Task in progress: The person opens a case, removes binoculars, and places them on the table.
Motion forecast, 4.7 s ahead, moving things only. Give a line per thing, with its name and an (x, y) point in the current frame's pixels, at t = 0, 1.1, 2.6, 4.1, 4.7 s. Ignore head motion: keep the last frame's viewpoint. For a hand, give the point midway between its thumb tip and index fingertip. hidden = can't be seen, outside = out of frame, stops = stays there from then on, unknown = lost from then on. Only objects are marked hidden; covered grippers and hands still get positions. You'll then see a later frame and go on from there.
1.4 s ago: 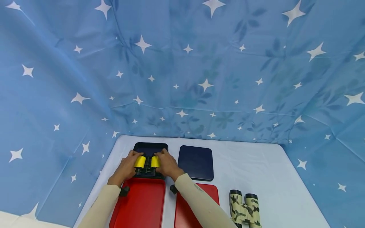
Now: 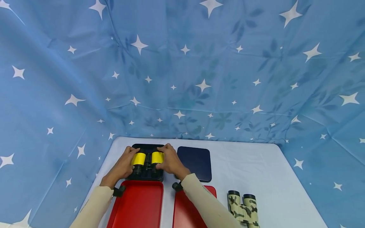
yellow and black binoculars: (148, 161) (164, 160) (197, 162) (220, 164) (227, 165)
left hand: (139, 157) (154, 159) (187, 159) (212, 160) (220, 162)
right hand: (159, 157) (178, 157) (211, 161) (235, 164) (243, 166)

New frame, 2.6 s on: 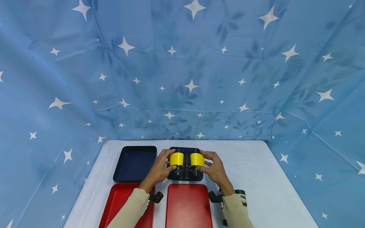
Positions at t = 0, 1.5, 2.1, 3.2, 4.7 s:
yellow and black binoculars: (187, 161) (210, 162) (217, 163) (223, 166) (220, 166)
left hand: (178, 159) (202, 158) (210, 160) (217, 164) (206, 163)
right hand: (201, 160) (224, 161) (232, 163) (237, 166) (220, 159)

